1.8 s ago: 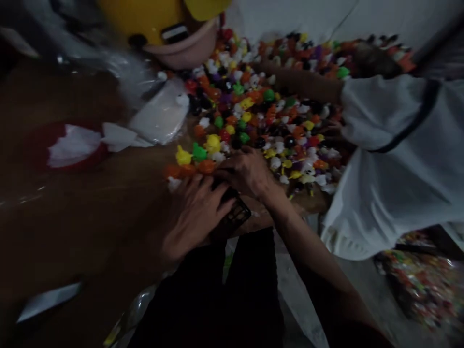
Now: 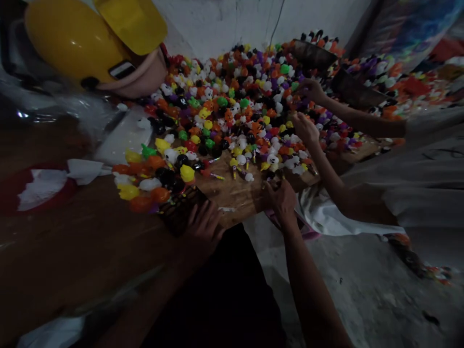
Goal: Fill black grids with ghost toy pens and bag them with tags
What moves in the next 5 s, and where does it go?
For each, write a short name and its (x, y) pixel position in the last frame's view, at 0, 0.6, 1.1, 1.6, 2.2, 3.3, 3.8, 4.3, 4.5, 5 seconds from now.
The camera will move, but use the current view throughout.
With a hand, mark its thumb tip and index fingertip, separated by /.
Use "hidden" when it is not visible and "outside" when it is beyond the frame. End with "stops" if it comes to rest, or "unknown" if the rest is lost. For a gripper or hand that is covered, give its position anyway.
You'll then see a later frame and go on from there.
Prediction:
pale yellow toy pen: hidden hidden hidden (200, 207) (215, 204) hidden (154, 201) hidden hidden hidden
left hand: (221, 227)/(223, 211) (240, 216)/(244, 206) (160, 228)/(162, 222) (183, 225)/(182, 218) (180, 223)/(177, 217) (165, 210)/(150, 200) (165, 208)/(150, 196) (163, 211)/(152, 200) (164, 209)/(153, 198) (164, 201)/(157, 183)
right hand: (270, 183)/(275, 187) (280, 184)/(277, 185) unknown

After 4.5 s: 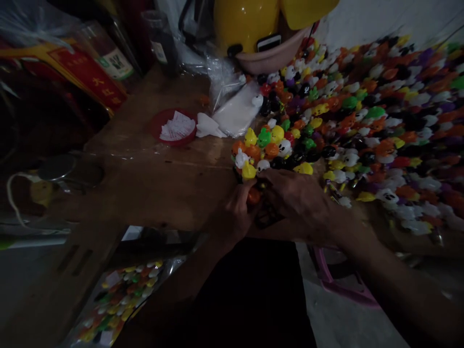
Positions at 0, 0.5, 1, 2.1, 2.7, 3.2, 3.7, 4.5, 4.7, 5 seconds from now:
black plastic grid: (265, 203) (270, 200) (270, 200) (271, 200) (271, 198) (269, 202) (271, 202) (273, 193) (266, 197) (263, 200)
left hand: (263, 197)/(257, 181) (274, 192)/(279, 172) (273, 191)/(277, 182) (286, 199)/(279, 162) (272, 187)/(275, 155) (275, 187)/(278, 146) (277, 189)/(283, 153) (288, 223)/(294, 214) (265, 220)/(271, 209) (265, 219)/(267, 208)
right hand: (267, 188)/(259, 184) (375, 232)/(367, 231) (338, 214)/(332, 214) (283, 169)/(284, 170) (271, 171)/(270, 172) (273, 167)/(268, 170) (273, 176)/(270, 183) (352, 181)/(355, 184) (348, 173)/(350, 174) (317, 200)/(314, 203)

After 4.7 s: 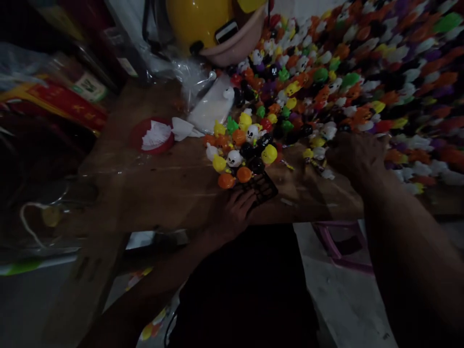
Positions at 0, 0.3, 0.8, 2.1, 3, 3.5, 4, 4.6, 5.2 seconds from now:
black plastic grid: (254, 186) (251, 190) (253, 196) (251, 194) (244, 198) (257, 195) (257, 191) (260, 185) (258, 188)
yellow toy pen with green collar: hidden (284, 185) (297, 182) (265, 174) hidden hidden hidden hidden hidden
black toy pen with green collar: hidden hidden hidden hidden hidden hidden (291, 185) (249, 198) (245, 200)
left hand: (252, 208)/(257, 196) (252, 207)/(253, 196) (252, 186)/(257, 173) (254, 182)/(253, 175) (219, 205)/(205, 199) (237, 195)/(232, 196) (239, 191)/(238, 187) (248, 201)/(241, 189) (247, 201)/(243, 190)
right hand: (329, 147)/(331, 147) (294, 179)/(296, 183) (329, 175)/(318, 184) (258, 158)/(259, 152) (339, 182)/(336, 181) (346, 153)/(341, 156) (284, 191)/(283, 190) (247, 202)/(249, 205) (247, 203)/(249, 207)

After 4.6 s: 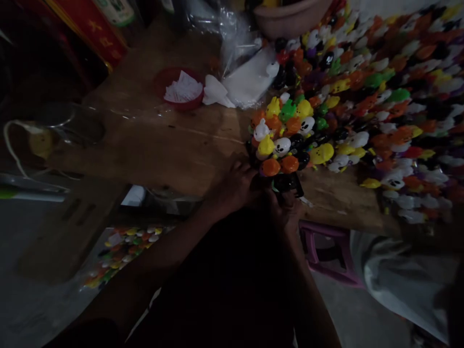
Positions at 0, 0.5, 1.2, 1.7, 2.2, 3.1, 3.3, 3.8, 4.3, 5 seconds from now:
black plastic grid: (279, 176) (275, 179) (272, 187) (273, 184) (273, 180) (275, 180) (281, 185) stops
black toy pen with green collar: (286, 183) (277, 184) stops
orange pumpkin toy pen: hidden hidden hidden hidden hidden (301, 180) (299, 179) (295, 180) (277, 178) (290, 180)
left hand: (263, 188)/(258, 175) (262, 188)/(260, 177) (253, 194)/(259, 185) unknown
right hand: (268, 189)/(266, 192) (265, 190)/(264, 194) (339, 187)/(332, 181) (392, 163)/(386, 164) unknown

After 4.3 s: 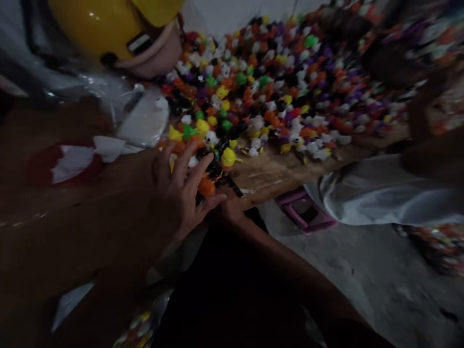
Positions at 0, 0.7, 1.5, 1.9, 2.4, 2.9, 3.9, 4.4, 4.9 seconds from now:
white ghost pen with purple collar: hidden hidden (258, 162) (260, 161) (263, 158) (243, 164) (236, 175) (234, 180) (224, 172)
left hand: (214, 183)/(212, 154) (211, 186)/(219, 161) (214, 185)/(218, 161) (220, 180)/(223, 153) (215, 172)/(217, 149) (212, 186)/(211, 179) (218, 191)/(213, 166) (201, 194)/(165, 147) (215, 193)/(176, 146)
right hand: (206, 197)/(207, 197) (279, 148)/(279, 140) (266, 156)/(259, 153) (261, 159)/(255, 154) (264, 175)/(257, 183) (237, 185)/(236, 185) unknown

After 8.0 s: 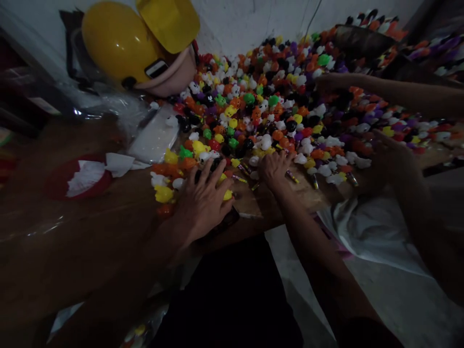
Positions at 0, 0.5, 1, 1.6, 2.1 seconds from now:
yellow toy pen with white collar: hidden hidden (266, 177) (268, 175) (220, 221)
left hand: (230, 196)/(230, 182) (230, 196)/(231, 181) (173, 255)/(177, 258) (192, 234)/(188, 231) (208, 236)/(196, 223)
right hand: (263, 160)/(263, 163) (278, 159)/(277, 162) (263, 196)/(261, 195) (253, 201)/(251, 201) (202, 238)/(207, 238)

